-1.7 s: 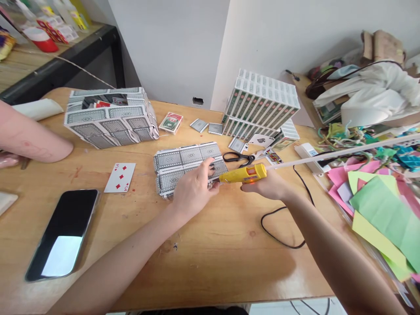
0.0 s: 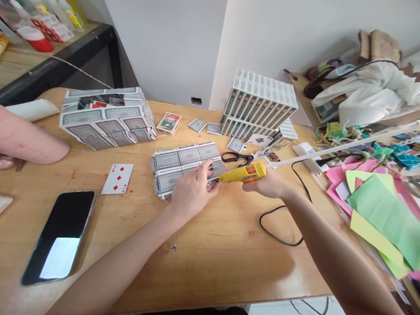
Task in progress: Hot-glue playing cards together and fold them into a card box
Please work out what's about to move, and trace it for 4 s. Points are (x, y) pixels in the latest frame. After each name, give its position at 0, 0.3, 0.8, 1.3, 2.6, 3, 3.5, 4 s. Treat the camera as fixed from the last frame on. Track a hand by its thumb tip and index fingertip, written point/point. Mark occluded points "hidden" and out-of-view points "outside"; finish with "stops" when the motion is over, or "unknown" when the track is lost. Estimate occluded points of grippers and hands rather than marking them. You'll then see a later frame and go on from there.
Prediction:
yellow hot glue gun: (245, 173) (249, 173) (249, 174) (254, 174) (260, 173) stops
left hand: (211, 183)/(213, 163) (212, 183)/(213, 164) (211, 183)/(214, 168) (211, 184)/(214, 171) (211, 183)/(213, 174) unknown
right hand: (246, 186)/(250, 183) (249, 187)/(251, 183) (250, 187)/(254, 184) (253, 187)/(257, 184) (258, 186)/(262, 184) stops

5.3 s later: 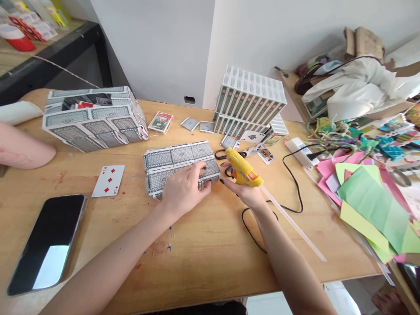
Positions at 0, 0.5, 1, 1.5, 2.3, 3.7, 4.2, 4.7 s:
yellow hot glue gun: (243, 168) (246, 169) (253, 166) (246, 167) (235, 169) (233, 170) (243, 170) (254, 171)
left hand: (205, 182)/(205, 167) (205, 182)/(203, 170) (205, 181)/(204, 170) (205, 181)/(205, 172) (206, 181)/(206, 173) (180, 189)/(182, 191) (180, 190)/(181, 190) (188, 189)/(190, 181)
right hand: (223, 180)/(224, 166) (226, 177)/(230, 171) (229, 176)/(234, 171) unknown

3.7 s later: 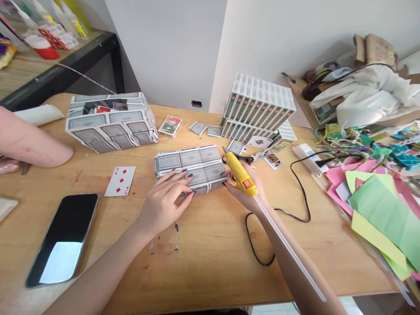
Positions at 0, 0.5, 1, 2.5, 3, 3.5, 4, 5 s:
yellow hot glue gun: (241, 174) (251, 175) (263, 176) (273, 182) (268, 180) (255, 177) (253, 176) (250, 176)
left hand: (189, 192)/(191, 193) (189, 193)/(190, 193) (197, 192)/(199, 184) (213, 183)/(217, 183) (216, 183)/(221, 181) (217, 184)/(222, 182) (217, 184)/(221, 181) (214, 188)/(219, 183)

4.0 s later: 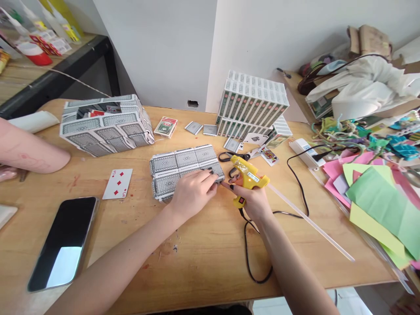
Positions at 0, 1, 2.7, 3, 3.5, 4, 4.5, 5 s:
yellow hot glue gun: (249, 173) (245, 173) (226, 186) (221, 185) (215, 185) (215, 184) (216, 184) (219, 183)
left hand: (213, 183)/(217, 180) (211, 187)/(215, 181) (182, 177)/(209, 173) stops
right hand: (231, 186)/(237, 182) (227, 187)/(234, 181) (222, 201)/(224, 192) (220, 199)/(226, 191) (216, 200)/(219, 191) (212, 205)/(214, 192) (214, 206)/(217, 192) (215, 204)/(221, 192)

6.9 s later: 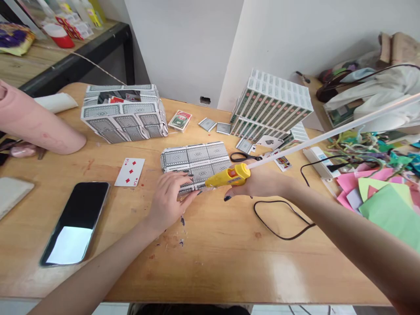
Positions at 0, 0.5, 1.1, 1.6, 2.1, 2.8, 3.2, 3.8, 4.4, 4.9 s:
yellow hot glue gun: (230, 176) (226, 177) (226, 176) (233, 175) (239, 173) (259, 170) (262, 181) (267, 190) (271, 181) (237, 177)
left hand: (196, 190)/(193, 183) (197, 191)/(192, 182) (197, 190)/(193, 182) (197, 190)/(193, 183) (195, 190)/(192, 183) (195, 190)/(195, 180) (198, 188)/(202, 170) (198, 186)/(205, 177) (202, 183)/(206, 183) (201, 184)/(205, 183)
right hand: (225, 195)/(218, 185) (221, 197)/(211, 185) (229, 188)/(222, 188) (240, 186)/(238, 186) (248, 183)/(249, 183) (256, 183)/(260, 184) (253, 192)/(258, 194) (254, 198)/(255, 197) (251, 185)/(256, 188) (220, 184)/(222, 178)

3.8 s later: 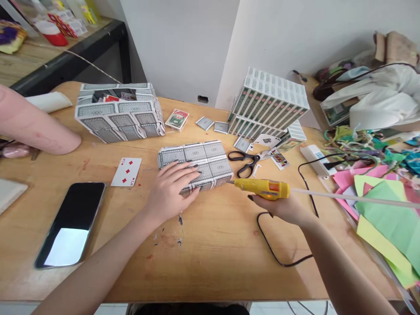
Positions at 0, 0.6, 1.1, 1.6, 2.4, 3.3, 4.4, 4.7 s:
yellow hot glue gun: (264, 188) (269, 179) (234, 175) (246, 177) (263, 178) (261, 180) (240, 175) (226, 175)
left hand: (196, 185)/(202, 176) (199, 182)/(203, 182) (199, 183)/(202, 182) (198, 183)/(202, 181) (207, 181)/(206, 175) (208, 182)/(207, 177) (199, 186)/(198, 154) (199, 187)/(197, 152)
right hand: (251, 196)/(253, 195) (248, 183)/(254, 186) (217, 183)/(219, 177) unknown

